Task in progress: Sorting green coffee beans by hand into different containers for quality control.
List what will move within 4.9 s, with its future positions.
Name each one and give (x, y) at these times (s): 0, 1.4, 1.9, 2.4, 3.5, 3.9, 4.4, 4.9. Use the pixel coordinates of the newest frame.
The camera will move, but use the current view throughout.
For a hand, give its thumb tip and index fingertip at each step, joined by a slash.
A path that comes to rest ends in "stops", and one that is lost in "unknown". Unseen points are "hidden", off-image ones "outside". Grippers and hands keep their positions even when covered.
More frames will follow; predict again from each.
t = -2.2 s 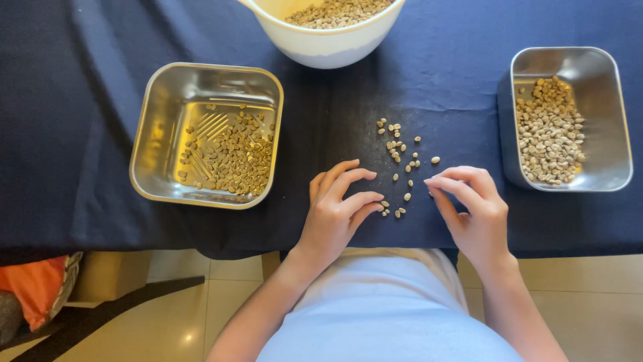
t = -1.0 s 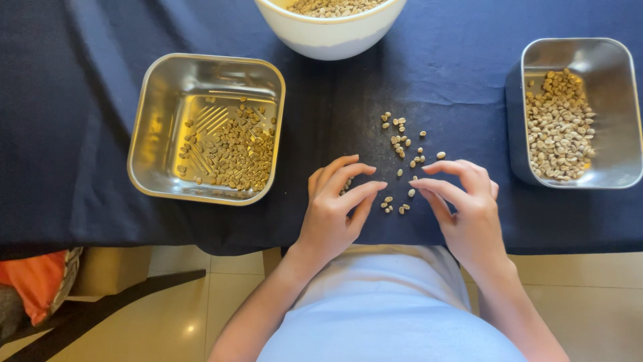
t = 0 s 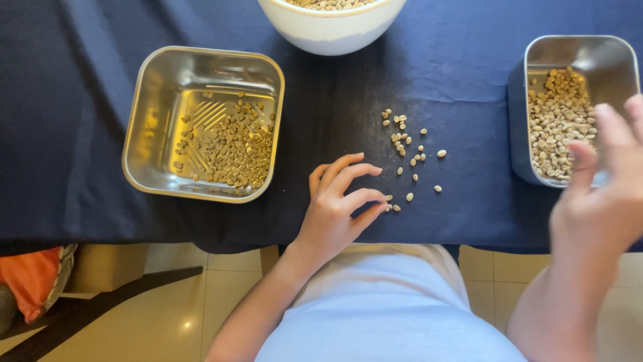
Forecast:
left hand: (388, 203)/(381, 205) (385, 204)/(383, 200) (386, 210)/(385, 200) (390, 199)/(383, 206) (398, 206)/(387, 206) (391, 197)/(385, 197) (397, 215)/(398, 194) (398, 216)/(392, 209)
right hand: (566, 136)/(576, 116) (403, 181)/(401, 181) (540, 137)/(535, 136) (428, 190)/(419, 187) (418, 200)/(411, 200) (420, 199)/(412, 199) (411, 207)/(403, 210) (416, 204)/(411, 203)

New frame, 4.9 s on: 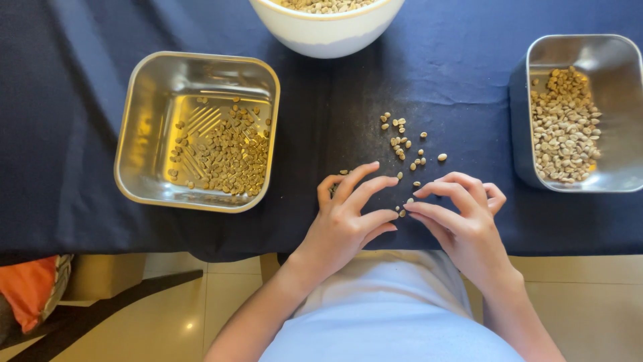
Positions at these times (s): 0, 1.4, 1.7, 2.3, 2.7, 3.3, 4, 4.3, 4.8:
left hand: (398, 222)/(391, 215) (396, 214)/(395, 215) (398, 218)/(390, 222) (397, 217)/(388, 215) (397, 215)/(388, 218) (385, 203)/(392, 203) (392, 211)/(392, 211) (363, 195)/(362, 197) (386, 179)/(389, 172)
right hand: (416, 209)/(411, 208) (423, 203)/(422, 204) (423, 207)/(422, 208) (407, 214)/(405, 210) (407, 216)/(409, 215) (399, 221)/(403, 220) (415, 209)/(414, 205) (407, 214)/(406, 210) (448, 196)/(446, 200)

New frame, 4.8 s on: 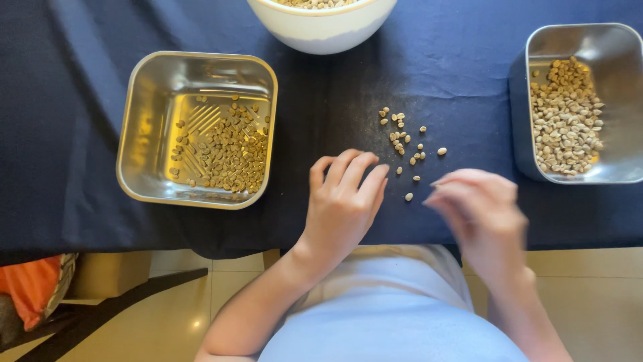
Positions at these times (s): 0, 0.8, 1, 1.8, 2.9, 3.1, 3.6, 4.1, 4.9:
bunch of pale green coffee beans: (404, 142) (416, 159) (414, 162) (402, 178) (398, 184) stops
left hand: (383, 175)/(386, 168) (422, 202)/(420, 146) (410, 198)/(416, 155) (388, 200)/(395, 196) (346, 180)/(361, 170) (346, 181)/(361, 169) (343, 180)/(358, 168) (350, 179)/(359, 174) (349, 176)/(369, 175)
right hand: (446, 191)/(444, 195) (434, 191)/(432, 144) (420, 191)/(412, 145) (426, 191)/(403, 184) (412, 163)/(406, 161) (409, 161)/(405, 160) (404, 166)/(406, 164) (600, 120)/(585, 117) (399, 173)/(401, 170)

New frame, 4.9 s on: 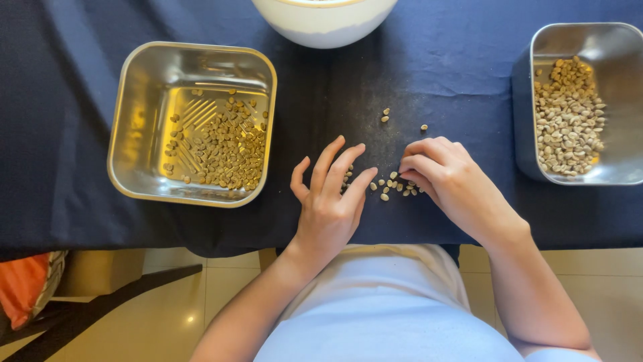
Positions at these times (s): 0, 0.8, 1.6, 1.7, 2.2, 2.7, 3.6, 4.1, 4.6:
pale round coffee bean: hidden hidden (437, 119) (428, 85) (428, 85) hidden hidden hidden hidden
right hand: (403, 174)/(406, 171) (397, 166)/(400, 162) (427, 172)/(412, 184) (428, 168)/(415, 179) (428, 85)/(431, 67) (451, 75)/(451, 84) (424, 183)/(416, 181) (511, 145)/(498, 142) (467, 183)/(456, 171)

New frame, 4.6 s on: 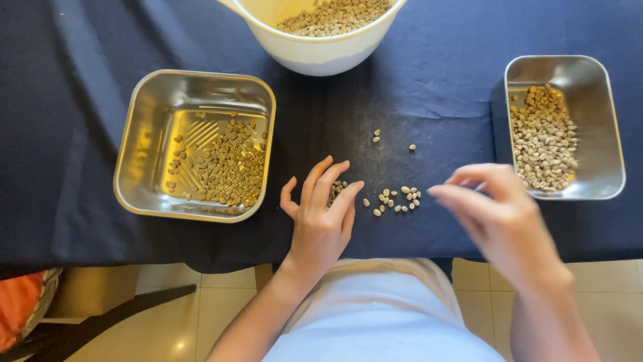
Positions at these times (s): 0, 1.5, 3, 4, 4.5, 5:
left hand: (346, 192)/(361, 189) (350, 192)/(362, 187) (375, 199)/(365, 202) (355, 192)/(361, 191) (357, 194)/(363, 191) (388, 222)/(381, 217)
right hand: (451, 198)/(440, 186) (401, 213)/(401, 217) (402, 209)/(397, 206) (384, 211)/(385, 211) (383, 192)/(383, 193) (522, 143)/(523, 147)

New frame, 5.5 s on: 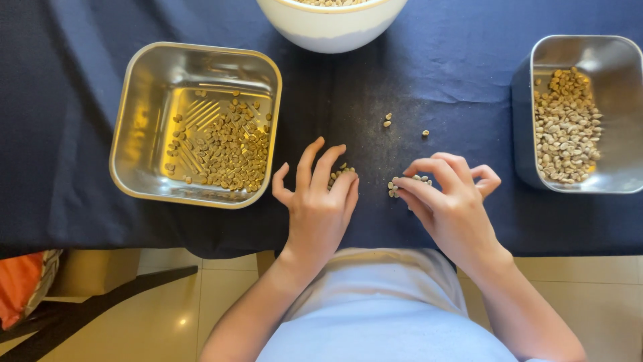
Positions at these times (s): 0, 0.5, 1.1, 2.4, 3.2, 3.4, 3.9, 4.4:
left hand: (353, 172)/(352, 185) (368, 183)/(372, 183) (366, 184)/(371, 184) (370, 181)/(379, 180) (388, 185)/(402, 182) (392, 187)/(393, 193) (404, 199)/(404, 200) (403, 187)/(391, 200)
right hand: (402, 185)/(398, 187) (396, 197)/(395, 197) (388, 198)/(387, 200) (405, 199)/(397, 195) (574, 158)/(573, 148) (469, 183)/(462, 182) (416, 209)/(409, 194) (553, 145)/(566, 114)

